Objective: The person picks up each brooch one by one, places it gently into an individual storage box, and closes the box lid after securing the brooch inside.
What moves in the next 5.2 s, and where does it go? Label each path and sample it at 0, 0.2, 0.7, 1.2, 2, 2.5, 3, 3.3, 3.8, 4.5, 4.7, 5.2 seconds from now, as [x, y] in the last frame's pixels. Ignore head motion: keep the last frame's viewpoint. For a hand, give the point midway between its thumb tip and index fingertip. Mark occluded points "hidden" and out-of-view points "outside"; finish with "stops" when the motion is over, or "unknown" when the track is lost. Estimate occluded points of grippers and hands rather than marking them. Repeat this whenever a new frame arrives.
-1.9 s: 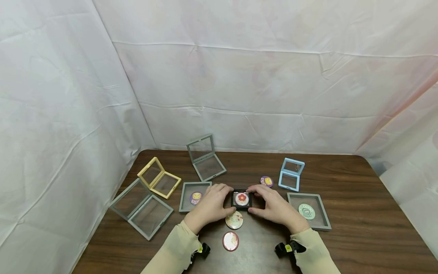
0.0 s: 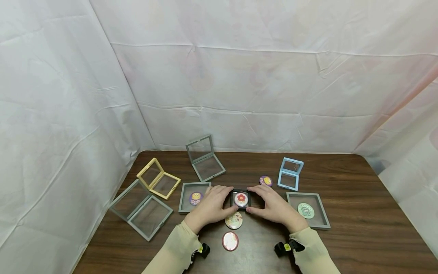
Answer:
black frame storage box: [241, 199] [241, 199] [241, 199] [241, 200] [240, 200] [239, 197] [239, 195] [239, 194] [238, 190] stops
white brooch with red flower: [241, 199] [241, 199] [241, 199] [241, 200] [240, 199] [239, 196] [239, 194] [239, 193] [237, 189] stops
right hand: [246, 200] [246, 200] [246, 201] [246, 201] [246, 199] [246, 198] [245, 197] [245, 196] [247, 197] [257, 199] [258, 200] [264, 195]

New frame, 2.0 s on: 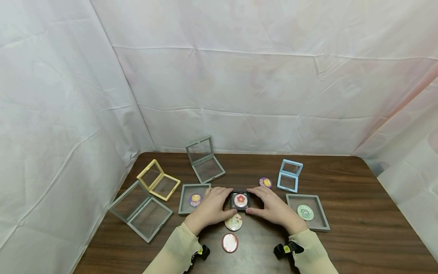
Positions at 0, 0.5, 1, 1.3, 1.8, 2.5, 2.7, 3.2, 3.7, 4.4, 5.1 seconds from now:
black frame storage box: [240, 201] [239, 198] [239, 196] [239, 195] [239, 191] [236, 189] stops
white brooch with red flower: [240, 200] [239, 197] [239, 195] [239, 194] [237, 190] stops
left hand: [233, 202] [232, 199] [232, 203] [231, 204] [230, 199] [229, 198] [230, 198] [228, 197] [240, 188] [266, 183] [266, 186]
right hand: [246, 201] [246, 200] [245, 198] [245, 198] [247, 199] [256, 201] [257, 201] [264, 196] [277, 189] [297, 181] [298, 181]

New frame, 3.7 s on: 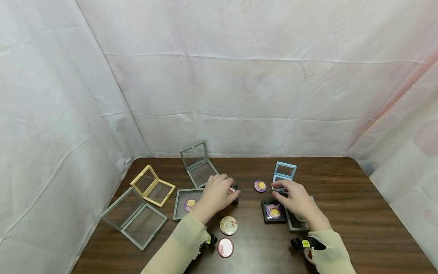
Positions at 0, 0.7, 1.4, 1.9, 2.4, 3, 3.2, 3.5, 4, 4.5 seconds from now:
light blue frame storage box: [283, 179] [283, 181] [283, 181] [284, 181] [284, 181] [279, 181] [275, 181] [269, 182] [264, 183] [261, 184]
left hand: [235, 191] [261, 186] [261, 188] [262, 187] [261, 188] [262, 185] [260, 183] [257, 181] stops
right hand: [272, 191] [292, 183] [293, 182] [292, 184] [291, 185] [287, 185] [283, 186] [277, 187] [272, 188] [268, 189]

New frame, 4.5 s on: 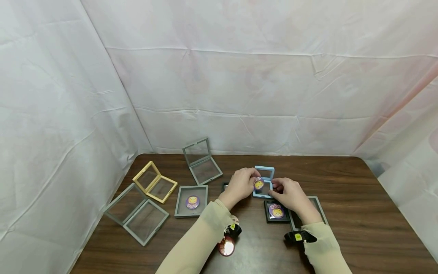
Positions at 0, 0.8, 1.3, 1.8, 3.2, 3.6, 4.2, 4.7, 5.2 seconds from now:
left hand: [257, 179] [264, 187] [264, 191] [264, 190] [262, 189] [258, 186] [248, 174] stops
right hand: [271, 189] [269, 190] [269, 190] [269, 190] [268, 189] [268, 189] [266, 190] [264, 190] [265, 182]

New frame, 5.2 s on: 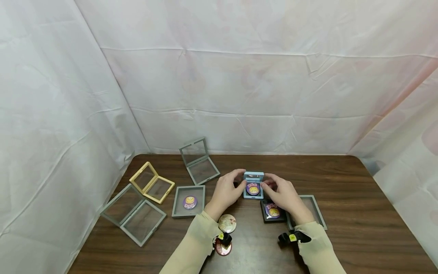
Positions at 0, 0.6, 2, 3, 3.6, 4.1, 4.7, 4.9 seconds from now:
left hand: [246, 177] [246, 185] stops

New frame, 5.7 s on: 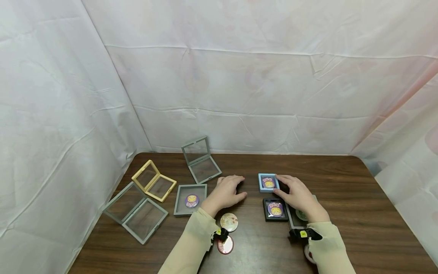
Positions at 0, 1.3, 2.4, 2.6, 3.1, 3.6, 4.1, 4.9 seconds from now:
light blue frame storage box: [268, 183] [279, 181] stops
purple and yellow brooch: [268, 183] [278, 181] stops
cream patterned round brooch: [229, 222] [229, 222] [229, 222] [229, 222] [230, 222] [230, 221] [226, 202] [227, 197]
left hand: [245, 187] [240, 187] [223, 200] [226, 208] [231, 224] [230, 227] [227, 204] [228, 199]
right hand: [275, 184] [285, 183] [278, 184] [268, 186] [270, 187] [257, 192] [237, 202] [230, 200]

